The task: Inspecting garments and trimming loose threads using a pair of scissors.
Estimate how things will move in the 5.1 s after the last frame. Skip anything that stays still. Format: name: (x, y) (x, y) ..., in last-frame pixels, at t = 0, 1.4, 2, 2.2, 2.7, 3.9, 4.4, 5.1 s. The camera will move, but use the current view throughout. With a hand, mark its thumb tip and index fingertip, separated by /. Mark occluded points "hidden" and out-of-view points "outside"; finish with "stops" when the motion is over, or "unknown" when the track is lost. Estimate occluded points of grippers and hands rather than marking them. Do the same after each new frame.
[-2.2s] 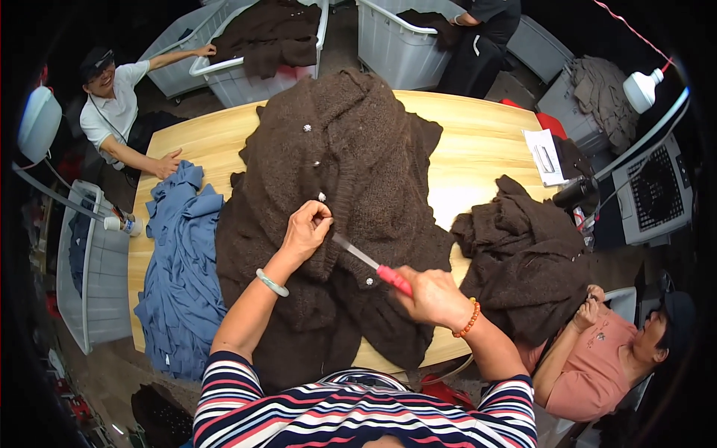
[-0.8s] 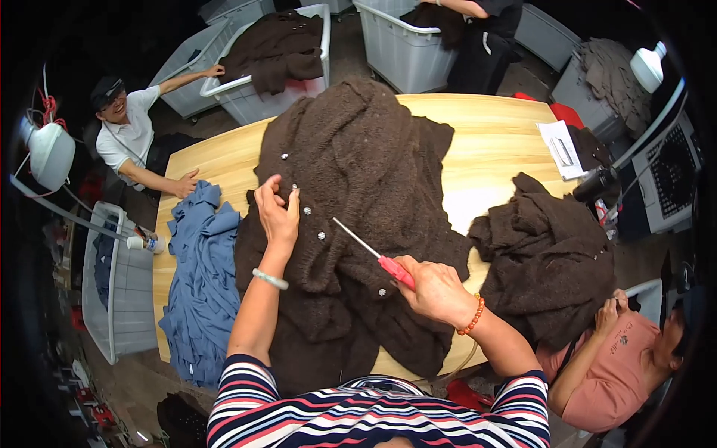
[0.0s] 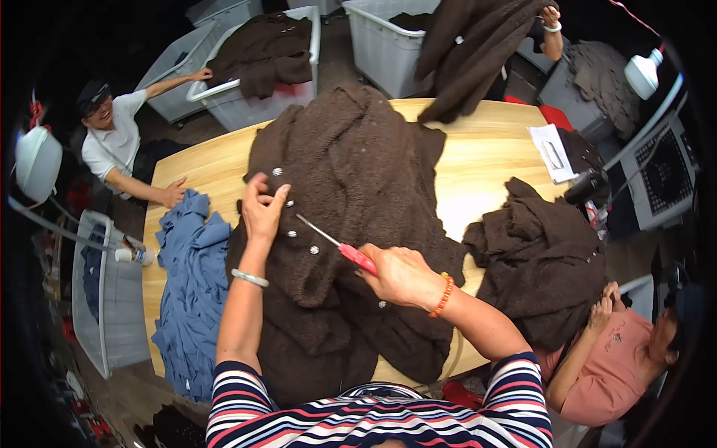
red-handled tool with metal tip: (345, 250) (400, 267) (417, 291) (422, 279) (421, 222) (425, 192) (434, 259) (420, 294)
brown knit cardigan with buttons: (336, 190) (340, 203) (343, 201) (340, 193) (348, 190) (346, 184) (337, 192) (328, 206)
left hand: (282, 189)/(274, 184) (341, 251)/(341, 242) (346, 217)/(342, 201) (366, 168)/(354, 163) (373, 189)/(370, 186) (362, 161)/(359, 155) (376, 200)/(374, 192) (281, 262)/(277, 255)
right hand: (360, 272)/(364, 258) (410, 292)/(415, 280) (426, 310)/(427, 296) (432, 300)/(434, 283) (430, 247)/(436, 241) (430, 216)/(436, 209) (441, 284)/(446, 271) (424, 318)/(428, 302)

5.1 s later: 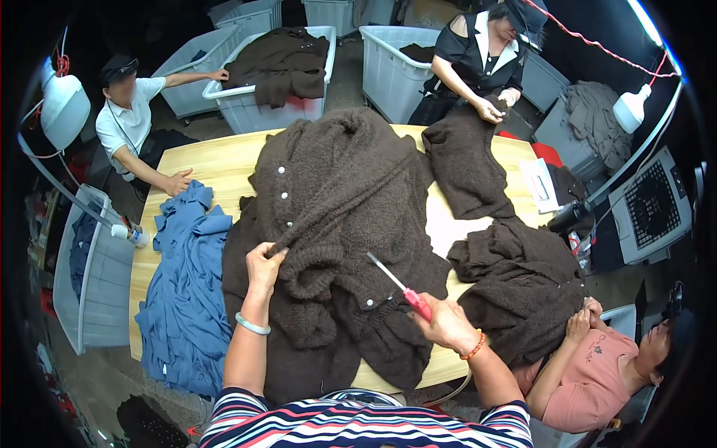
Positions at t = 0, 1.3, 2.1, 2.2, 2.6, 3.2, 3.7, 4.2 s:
red-handled tool with metal tip: (409, 295) hidden (449, 330) (427, 324) (393, 306) (359, 306) (355, 290) (354, 261)
brown knit cardigan with buttons: (334, 207) (542, 287) (519, 293) stops
brown knit cardigan with buttons: hidden (373, 212) (348, 223) (350, 224) (347, 212) (343, 219) (343, 217) (345, 203)
left hand: (282, 254)/(279, 247) (496, 323)/(508, 304) (312, 271)/(312, 253) (322, 266)/(311, 240) (365, 250)/(335, 205) (311, 246)/(306, 243) (310, 237)/(303, 223) (315, 206)/(309, 196)
right hand: (412, 317)/(416, 303) (500, 321)/(498, 316) (438, 348)/(443, 335) (422, 342)/(427, 323) (389, 326)/(393, 303) (371, 321)/(372, 304) (365, 310)/(367, 295) (362, 281)/(365, 266)

